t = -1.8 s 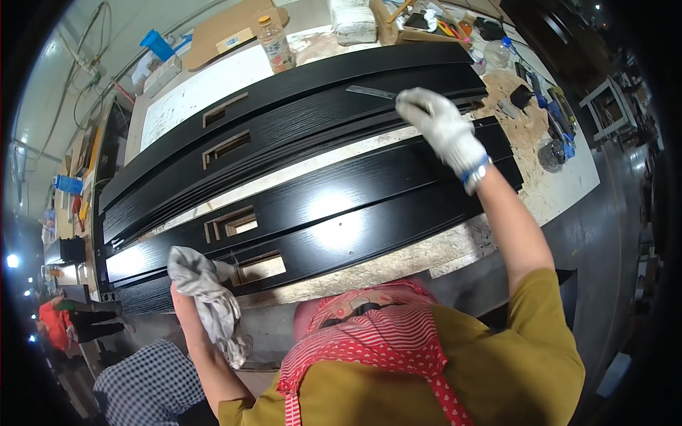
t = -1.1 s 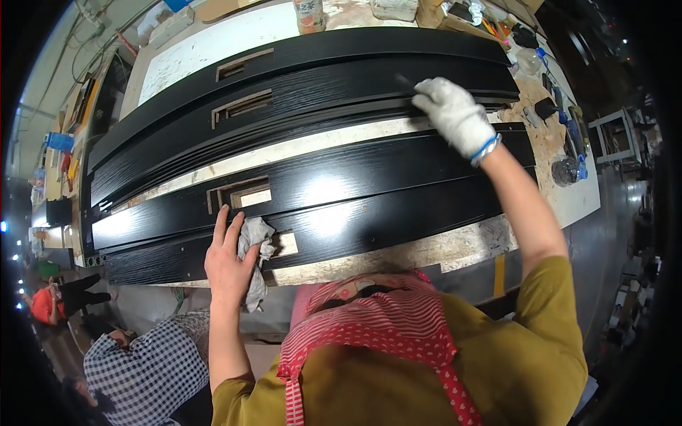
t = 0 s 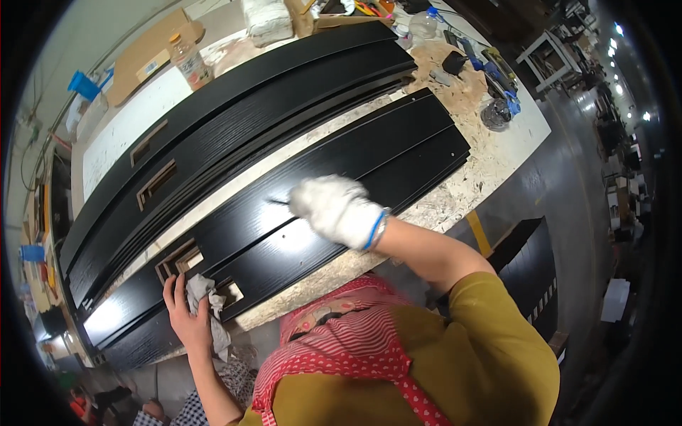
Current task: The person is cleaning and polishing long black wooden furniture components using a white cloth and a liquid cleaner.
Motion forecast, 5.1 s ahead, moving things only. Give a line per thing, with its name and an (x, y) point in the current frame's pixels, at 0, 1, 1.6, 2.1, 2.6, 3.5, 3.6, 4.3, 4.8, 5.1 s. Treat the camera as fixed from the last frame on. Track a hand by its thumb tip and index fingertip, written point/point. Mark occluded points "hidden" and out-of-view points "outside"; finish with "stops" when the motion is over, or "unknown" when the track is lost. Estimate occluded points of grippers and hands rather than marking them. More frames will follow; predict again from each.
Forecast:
white-grey cloth rag: (210, 307) (212, 306) (215, 305) (209, 306) (134, 350) (147, 340) (147, 338) (144, 332) (139, 346) (152, 350)
thin metal scraper blade: (279, 201) (302, 160) (277, 176) (238, 203) (173, 206) (115, 281) (112, 284) (160, 230) (164, 234) (174, 223)
left hand: (202, 300)/(183, 277) (206, 296)/(187, 274) (208, 295)/(190, 272) (203, 294)/(187, 274) (120, 335)/(109, 321) (138, 327)/(126, 311) (138, 326)/(125, 309) (131, 315)/(116, 300) (128, 333)/(112, 317) (143, 339)/(128, 318)
right hand: (310, 192)/(319, 199) (311, 166)/(330, 167) (289, 184)/(302, 185) (251, 210)/(265, 205) (183, 212)/(201, 209) (125, 279)/(136, 274) (120, 290)/(130, 282) (174, 234)/(181, 238) (180, 242)/(187, 246) (188, 228)/(194, 233)

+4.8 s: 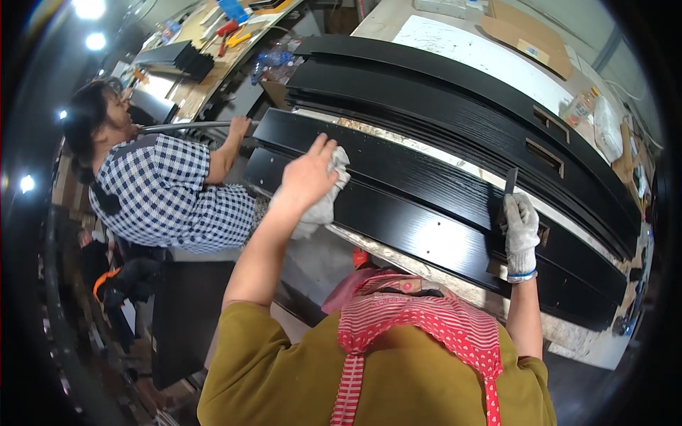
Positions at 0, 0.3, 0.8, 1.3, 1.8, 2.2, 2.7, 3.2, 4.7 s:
white-grey cloth rag: (325, 192) (336, 211) (324, 222) (266, 199) (258, 197) (261, 199) (259, 200) (263, 199) (264, 194)
thin metal scraper blade: (510, 182) (527, 187) (525, 187) (531, 203) (475, 185) (422, 172) (356, 158) (305, 156) (293, 144)
left hand: (333, 172)/(333, 142) (344, 195)/(352, 164) (331, 213)/(341, 181) (265, 177)/(260, 157) (252, 170)/(249, 158) (254, 172)/(252, 160) (252, 175)/(247, 160) (255, 174)/(249, 158) (256, 170)/(251, 153)
right hand: (506, 198)/(505, 206) (520, 200)/(514, 205) (516, 198)/(515, 201) (522, 217)/(521, 217) (391, 209)/(400, 209) (430, 220)/(439, 227) (353, 176)/(366, 184) (311, 173)/(323, 176) (300, 154)/(313, 152)

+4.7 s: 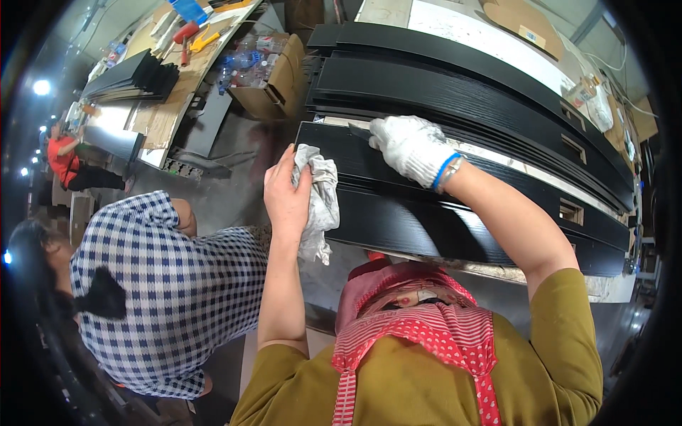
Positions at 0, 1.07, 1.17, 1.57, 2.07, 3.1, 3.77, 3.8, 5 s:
white-grey cloth rag: (320, 200) (327, 199) (325, 197) (322, 196) (320, 199) (321, 200) (302, 201) (303, 201) (306, 194)
thin metal scraper blade: (359, 131) (315, 121) (310, 125) hidden hidden hidden (556, 191) (549, 193) (516, 141)
left hand: (305, 170)/(293, 148) (309, 172)/(299, 154) (309, 170)/(298, 153) (307, 167)/(297, 150) (305, 168)/(296, 151) (301, 164)/(294, 148) (288, 167)/(285, 146) (288, 167)/(285, 146) (292, 162)/(286, 151)
right hand: (374, 143)/(384, 140) (334, 140)/(336, 136) (331, 136)/(333, 133) (344, 145)/(347, 145) (387, 142)/(392, 145) (454, 159)/(456, 164) (548, 203)/(549, 211) (548, 206)/(550, 213) (522, 153)/(519, 162)

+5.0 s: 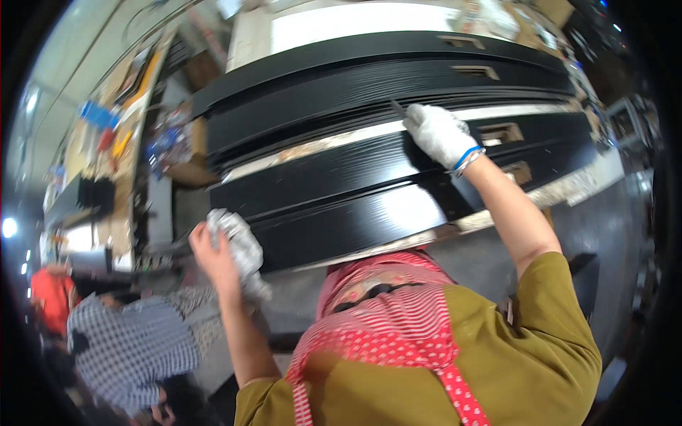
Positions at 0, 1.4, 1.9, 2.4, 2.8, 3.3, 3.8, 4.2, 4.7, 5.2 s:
white-grey cloth rag: (242, 251) (278, 163) (271, 164) (265, 168) (329, 144) (264, 164) (306, 153) (367, 86) (322, 44) (180, 127)
thin metal scraper blade: (399, 109) hidden (585, 116) (554, 105) (515, 95) (527, 93) (534, 91) (469, 39) (450, 9) (448, 21)
left hand: (218, 232)/(211, 226) (270, 161)/(259, 149) (266, 164)/(255, 154) (260, 167)/(254, 154) (323, 132)/(318, 120) (265, 157)/(258, 157) (314, 147)/(306, 133) (413, 70)/(404, 62) (349, 34)/(335, 27) (205, 99)/(193, 106)
right hand: (409, 118)/(413, 126) (572, 120)/(571, 125) (578, 118)/(577, 122) (573, 117)/(572, 120) (528, 116)/(524, 106) (530, 106)/(528, 103) (533, 101)/(533, 103) (476, 44)/(475, 49) (458, 21)/(458, 23) (451, 29)/(453, 30)

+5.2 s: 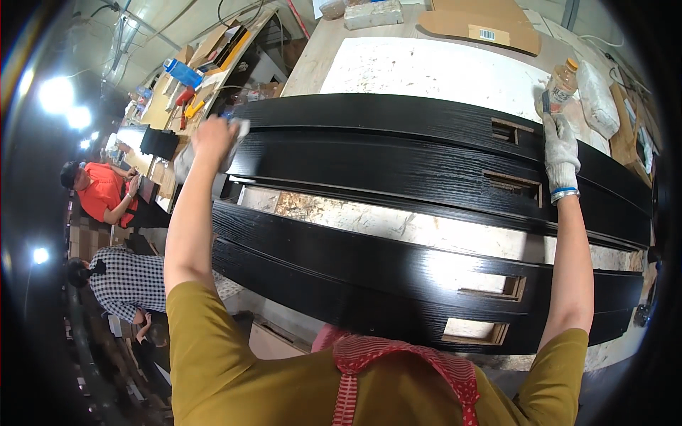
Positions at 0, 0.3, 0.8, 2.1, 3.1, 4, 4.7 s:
white-grey cloth rag: (211, 149) (292, 124) (317, 138) (317, 135) (336, 141) (306, 142) (376, 114)
left hand: (238, 126)/(229, 128) (352, 110)/(340, 102) (353, 126)/(338, 105) (351, 129)/(342, 108) (392, 116)/(389, 117) (343, 128)/(332, 111) (396, 79)/(378, 78)

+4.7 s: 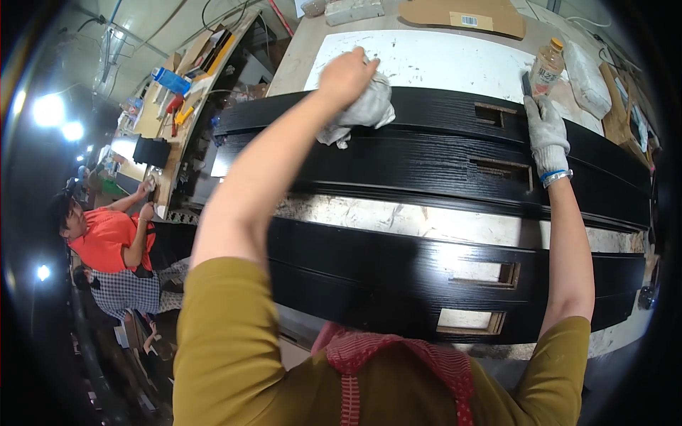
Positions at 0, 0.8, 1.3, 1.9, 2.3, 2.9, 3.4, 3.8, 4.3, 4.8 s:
white-grey cloth rag: (362, 109) (344, 173) (317, 183) (339, 184) (337, 187) (340, 193) (566, 308) (582, 329) (587, 285) (593, 332)
thin metal scraper blade: (526, 85) (529, 86) (521, 84) (522, 84) (576, 237) (622, 326) hidden hidden hidden hidden
left hand: (379, 73)/(362, 73) (370, 148)/(366, 138) (370, 158)/(351, 148) (369, 151)/(361, 143) (360, 149)/(355, 142) (299, 115)/(315, 115) (583, 257)/(576, 249) (579, 337)/(583, 305) (559, 285)/(547, 278) (580, 311)/(578, 295)
right hand: (528, 101)/(534, 101) (530, 100)/(537, 99) (522, 97)/(531, 97) (524, 96)/(533, 99) (571, 255)/(563, 261) (615, 334)/(614, 332) (623, 317)/(627, 305) (607, 307)/(607, 283) (639, 291)/(636, 261) unknown

